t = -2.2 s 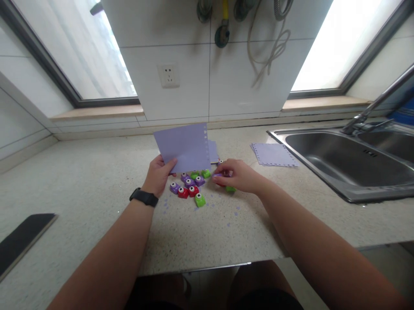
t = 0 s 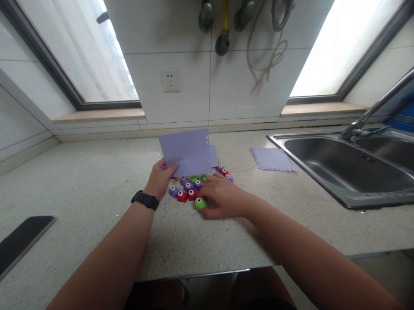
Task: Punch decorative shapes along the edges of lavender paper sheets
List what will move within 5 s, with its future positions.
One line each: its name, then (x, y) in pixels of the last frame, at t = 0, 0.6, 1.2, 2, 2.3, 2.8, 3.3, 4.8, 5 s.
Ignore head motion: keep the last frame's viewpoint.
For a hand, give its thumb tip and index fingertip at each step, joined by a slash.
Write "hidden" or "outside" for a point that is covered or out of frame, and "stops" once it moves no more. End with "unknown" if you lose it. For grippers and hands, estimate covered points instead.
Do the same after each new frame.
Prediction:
green craft punch: (200, 203) (225, 160) (226, 157) (226, 153) (227, 152) (224, 156) (222, 159) (215, 169) (216, 169)
right hand: (203, 212)/(200, 203) (224, 164)/(224, 159) (225, 160)/(225, 157) (230, 151)/(229, 147) (229, 153)/(228, 152) (223, 160)/(222, 156) (221, 162)/(220, 157) (212, 175)/(211, 170) (213, 174)/(211, 171)

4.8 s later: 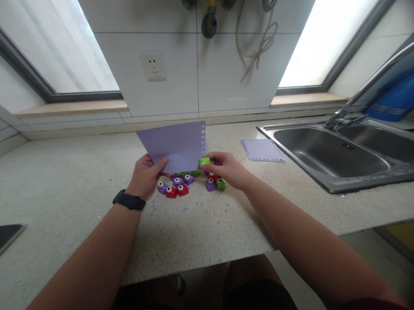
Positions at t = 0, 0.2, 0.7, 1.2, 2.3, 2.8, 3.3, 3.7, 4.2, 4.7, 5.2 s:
lavender paper sheet with punched edge: (175, 147) (176, 147) (175, 149) (176, 149) (178, 150) (179, 150) (179, 151) (179, 151) (179, 148) (173, 143) (166, 139)
green craft punch: (204, 162) (205, 162) (205, 163) (205, 164) (207, 166) (207, 167) (208, 168) (208, 167) (211, 162) (211, 155) (207, 160)
right hand: (202, 167)/(201, 163) (202, 167)/(201, 163) (201, 169)/(204, 164) (202, 169)/(205, 165) (201, 172)/(207, 168) (201, 175)/(208, 169) (201, 176)/(210, 169) (201, 173)/(209, 167) (207, 164)/(208, 161) (210, 155)/(210, 156) (205, 162)/(204, 160)

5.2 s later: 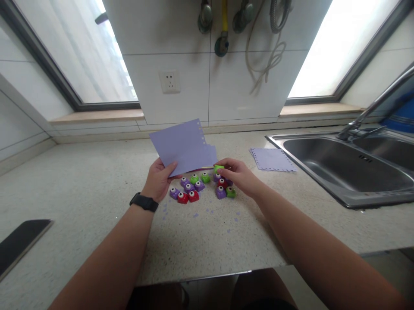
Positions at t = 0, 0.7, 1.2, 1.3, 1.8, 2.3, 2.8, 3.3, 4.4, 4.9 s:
lavender paper sheet with punched edge: (180, 147) (178, 146) (179, 147) (178, 146) (176, 145) (176, 145) (175, 144) (172, 143) stops
green craft punch: (219, 169) (212, 183) (209, 195) (209, 195) (212, 196) (215, 201) stops
right hand: (217, 170)/(215, 168) (211, 185)/(211, 182) (208, 197)/(209, 195) (208, 197)/(210, 196) (213, 196)/(213, 195) (216, 198)/(218, 199) (214, 203)/(214, 200) (229, 159)/(219, 167) (222, 162)/(215, 167) (220, 168)/(214, 168)

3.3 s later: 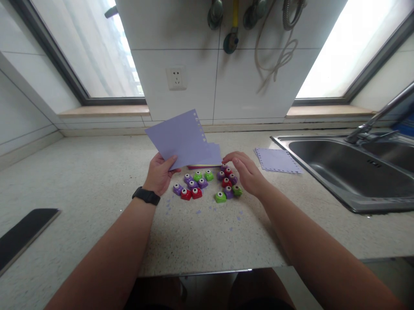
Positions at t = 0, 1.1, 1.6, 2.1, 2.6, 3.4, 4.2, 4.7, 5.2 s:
lavender paper sheet with punched edge: (178, 139) (178, 139) (177, 139) (177, 139) (178, 140) (180, 141) (184, 145) (187, 148) (187, 150)
right hand: (234, 158)/(223, 165) (226, 160)/(219, 165) (224, 166)/(218, 167) (223, 179)/(218, 174) (223, 177)/(219, 175) (223, 173)/(219, 174) (222, 175)/(219, 174) (222, 175)/(219, 175) (229, 161)/(226, 158)

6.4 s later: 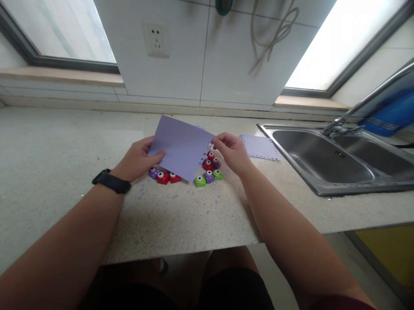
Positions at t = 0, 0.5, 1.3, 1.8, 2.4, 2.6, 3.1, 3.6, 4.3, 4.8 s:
lavender paper sheet with punched edge: (181, 148) (181, 148) (182, 145) (181, 145) (171, 129) (158, 122) (153, 121) (159, 123) stops
purple craft punch: (171, 168) (171, 168) (171, 168) (171, 168) (171, 168) (171, 168) (171, 168) (175, 163) (182, 155) (212, 133)
left hand: (167, 155)/(168, 143) (167, 155)/(169, 144) (166, 155)/(168, 144) (166, 153)/(168, 143) (160, 145)/(160, 137) (153, 138)/(150, 131) (149, 137)/(148, 130) (152, 137)/(151, 133) stops
right hand: (212, 140)/(214, 145) (208, 146)/(213, 148) (202, 156)/(207, 152) (199, 163)/(206, 157) (201, 153)/(203, 142) (206, 149)/(205, 142) (183, 171)/(173, 160) (180, 172)/(168, 170) (186, 156)/(185, 153) (215, 132)/(221, 130)

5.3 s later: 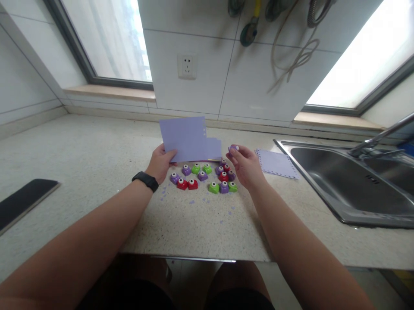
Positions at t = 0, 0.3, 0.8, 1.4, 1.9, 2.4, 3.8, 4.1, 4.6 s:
purple craft punch: (233, 149) (231, 149) (223, 154) (219, 160) (218, 160) (217, 164) (215, 168) stops
left hand: (179, 152)/(177, 146) (172, 155)/(171, 149) (177, 155)/(175, 149) (180, 158)/(177, 150) (180, 158)/(177, 151) (181, 159)/(178, 151) (183, 161)/(180, 154) stops
right hand: (231, 149)/(234, 147) (229, 152)/(231, 147) (224, 154)/(224, 149) (218, 160)/(217, 158) (217, 160)/(217, 158) (213, 166)/(214, 162) (211, 173)/(212, 168) (211, 173)/(213, 169) (211, 174)/(216, 169)

